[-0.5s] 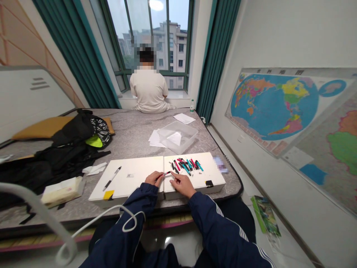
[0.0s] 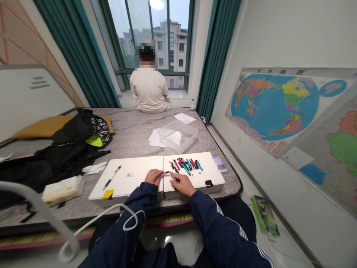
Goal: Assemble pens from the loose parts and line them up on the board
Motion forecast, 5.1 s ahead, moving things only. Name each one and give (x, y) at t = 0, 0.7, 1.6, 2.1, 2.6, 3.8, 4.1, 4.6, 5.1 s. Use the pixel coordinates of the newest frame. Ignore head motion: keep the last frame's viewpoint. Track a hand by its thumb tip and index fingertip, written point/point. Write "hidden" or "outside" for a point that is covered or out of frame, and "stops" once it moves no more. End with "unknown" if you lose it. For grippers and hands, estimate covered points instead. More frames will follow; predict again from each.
red pen with black grip: (165, 173) (164, 173) (150, 170) (126, 168) (127, 171) (115, 176) stops
red pen barrel: hidden hidden hidden hidden hidden (179, 160) (179, 160) (179, 159) (153, 165)
left hand: (161, 175)/(164, 172) (161, 175)/(164, 172) (149, 173)/(151, 170) (124, 171)/(123, 169) (123, 174)/(122, 171) (143, 173)/(144, 171) (153, 171)/(153, 171) (154, 171)/(154, 173) (158, 168)/(158, 169)
right hand: (172, 181)/(170, 172) (171, 183)/(169, 173) (175, 176)/(173, 176) (184, 181)/(180, 179) (203, 177)/(200, 175) (196, 167)/(195, 167) (186, 161)/(188, 160) (184, 160)/(185, 161) (161, 173)/(160, 171)

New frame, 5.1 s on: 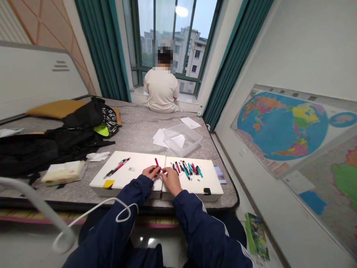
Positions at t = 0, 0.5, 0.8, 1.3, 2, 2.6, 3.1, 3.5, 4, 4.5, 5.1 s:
red pen barrel: (157, 164) (160, 164) (160, 164) (161, 164) (160, 164) (160, 165) (156, 165) (155, 165) (155, 166) (164, 168) (164, 169)
left hand: (161, 167)/(160, 169) (162, 169)/(160, 168) (162, 169)/(160, 168) (162, 170)/(160, 168) (162, 169)/(160, 167) (162, 170)/(161, 168) (160, 169)/(158, 169) (159, 169)/(157, 169) (160, 169)/(158, 169) (164, 174)/(164, 170) (165, 174)/(165, 170)
right hand: (163, 173)/(162, 171) (184, 172)/(182, 173) (184, 172)/(182, 174) (184, 172)/(182, 173) (185, 170)/(186, 170) (198, 169)/(198, 168) (201, 173)/(201, 171) (192, 174)/(194, 176) (193, 176)/(191, 177) unknown

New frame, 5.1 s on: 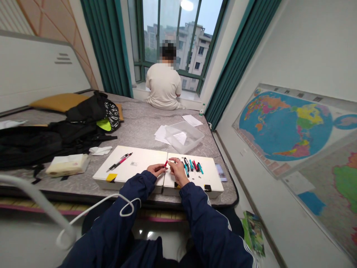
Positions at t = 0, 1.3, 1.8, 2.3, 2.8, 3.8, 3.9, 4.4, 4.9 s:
red pen barrel: (166, 165) hidden (164, 165) (163, 163) (165, 164) (164, 163) (163, 163) (162, 163) (158, 160)
right hand: (170, 162)/(171, 161) (166, 164)/(163, 158) (178, 177)/(177, 176) (177, 179)/(175, 173) (179, 166)/(179, 161) (175, 177)/(173, 174) (177, 179)/(175, 177) (180, 180)/(177, 180) (180, 179)/(178, 180)

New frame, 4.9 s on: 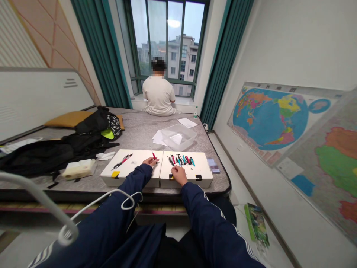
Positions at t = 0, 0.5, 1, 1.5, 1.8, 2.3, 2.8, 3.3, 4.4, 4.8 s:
red pen barrel: (154, 156) (156, 158) (157, 159) (158, 160) (158, 160) (159, 160) (159, 163) (162, 162) (161, 162) (159, 160)
black pen grip section: hidden hidden hidden hidden hidden (172, 154) (169, 151) (168, 151) (168, 152) (187, 153)
right hand: (173, 170)/(172, 172) (181, 168)/(181, 172) (188, 158)/(188, 162) (182, 161)/(183, 160) (182, 160)/(183, 161) (172, 154)/(172, 154) (170, 151)/(168, 151) (169, 151)/(166, 150) (170, 152)/(168, 151) (188, 151)/(189, 153)

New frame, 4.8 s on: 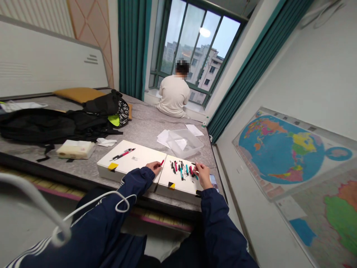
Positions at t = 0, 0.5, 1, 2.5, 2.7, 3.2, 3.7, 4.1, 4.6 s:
red pen barrel: (162, 163) (154, 161) (152, 163) (154, 166) stops
thin pen refill: (163, 159) (156, 155) (155, 157) (160, 163) stops
black pen grip section: (194, 165) (179, 170) (161, 166) (159, 168) (159, 169) (158, 167) hidden hidden hidden
right hand: (196, 162)/(196, 165) (175, 168)/(176, 168) (165, 163)/(164, 164) (173, 165)/(173, 162) stops

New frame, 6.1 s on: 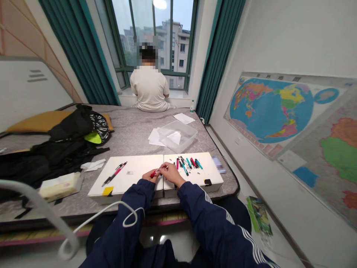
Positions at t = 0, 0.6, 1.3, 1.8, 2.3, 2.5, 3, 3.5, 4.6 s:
thin pen refill: hidden (157, 168) (154, 168) (154, 167) (154, 167) (152, 165) (154, 161) (155, 171) hidden
black pen grip section: hidden (160, 172) (160, 174) (159, 173) (162, 172) (163, 170) (168, 167) (167, 169) (163, 174)
left hand: (159, 172)/(159, 170) (158, 171)/(160, 169) (160, 171)/(159, 170) (160, 171)/(158, 170) (159, 171)/(159, 170) (158, 170)/(158, 168) (154, 168)/(158, 168) (153, 174)/(151, 176) (157, 176)/(159, 173)
right hand: (161, 170)/(160, 169) (189, 174)/(187, 174) (193, 171)/(194, 172) (193, 170)/(194, 169) (160, 175)/(159, 168) (161, 174)/(162, 170) (167, 170)/(166, 167) (167, 170)/(166, 168) (162, 175)/(162, 173)

